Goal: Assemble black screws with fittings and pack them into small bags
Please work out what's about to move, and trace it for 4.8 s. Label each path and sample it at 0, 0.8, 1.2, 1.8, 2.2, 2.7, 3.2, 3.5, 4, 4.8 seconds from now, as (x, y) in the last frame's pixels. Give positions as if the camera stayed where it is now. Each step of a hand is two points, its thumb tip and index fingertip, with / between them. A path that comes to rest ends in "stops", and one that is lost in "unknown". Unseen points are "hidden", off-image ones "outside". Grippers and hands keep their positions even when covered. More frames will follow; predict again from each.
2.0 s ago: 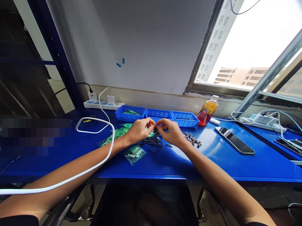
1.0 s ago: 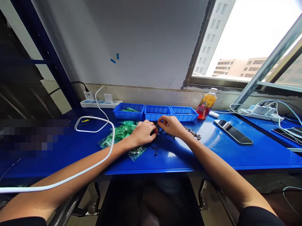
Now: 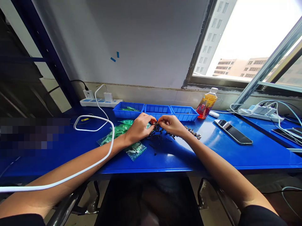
right hand: (161, 124)/(157, 126) (158, 121)/(157, 122) (158, 120)/(158, 120) (158, 122)/(158, 123) (158, 122)/(157, 122) (158, 122)/(157, 122) (158, 122)/(157, 122) (159, 123)/(157, 123) (158, 121)/(159, 121) (157, 124)/(155, 123)

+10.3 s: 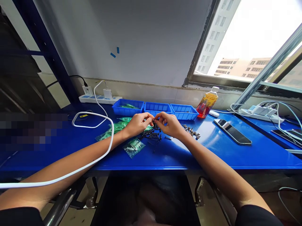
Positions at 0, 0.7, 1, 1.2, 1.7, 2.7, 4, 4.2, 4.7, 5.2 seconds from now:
left hand: (155, 118)/(154, 123) (154, 118)/(155, 116) (155, 118)/(156, 117) (155, 117)/(155, 116) (156, 117)/(155, 117) (155, 119)/(152, 114) (155, 120)/(154, 117) stops

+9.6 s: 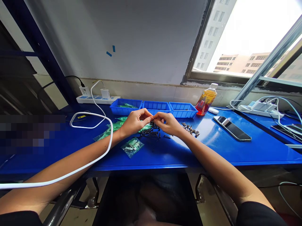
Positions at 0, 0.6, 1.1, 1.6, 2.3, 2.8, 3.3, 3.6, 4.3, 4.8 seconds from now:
left hand: (156, 118)/(152, 119) (157, 119)/(152, 120) (156, 118)/(152, 119) (153, 119)/(155, 120) (153, 119)/(153, 119) (153, 119)/(153, 120) (152, 120)/(152, 120) (152, 121)/(151, 122) (152, 122)/(152, 124) (150, 123)/(151, 125)
right hand: (154, 121)/(153, 123) (153, 121)/(153, 123) (152, 121)/(153, 124) (153, 118)/(156, 123) (152, 118)/(156, 123) (153, 119)/(156, 123) (153, 120)/(156, 125) (153, 121)/(156, 126) stops

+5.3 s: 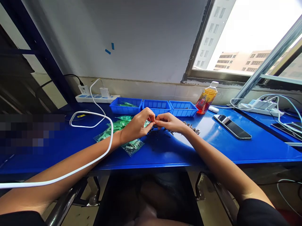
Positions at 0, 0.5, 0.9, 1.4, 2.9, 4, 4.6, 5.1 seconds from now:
small black screw with fitting: (155, 122) (155, 123) (155, 123) (155, 122) (154, 117) stops
left hand: (153, 122)/(153, 122) (153, 123)/(154, 124) (153, 123)/(153, 123) (152, 123)/(153, 122) (154, 119)/(153, 118) stops
right hand: (152, 123)/(157, 128) (152, 124)/(158, 129) (152, 124)/(157, 129) (153, 123)/(158, 128) (152, 118)/(153, 123) (154, 117)/(152, 120) stops

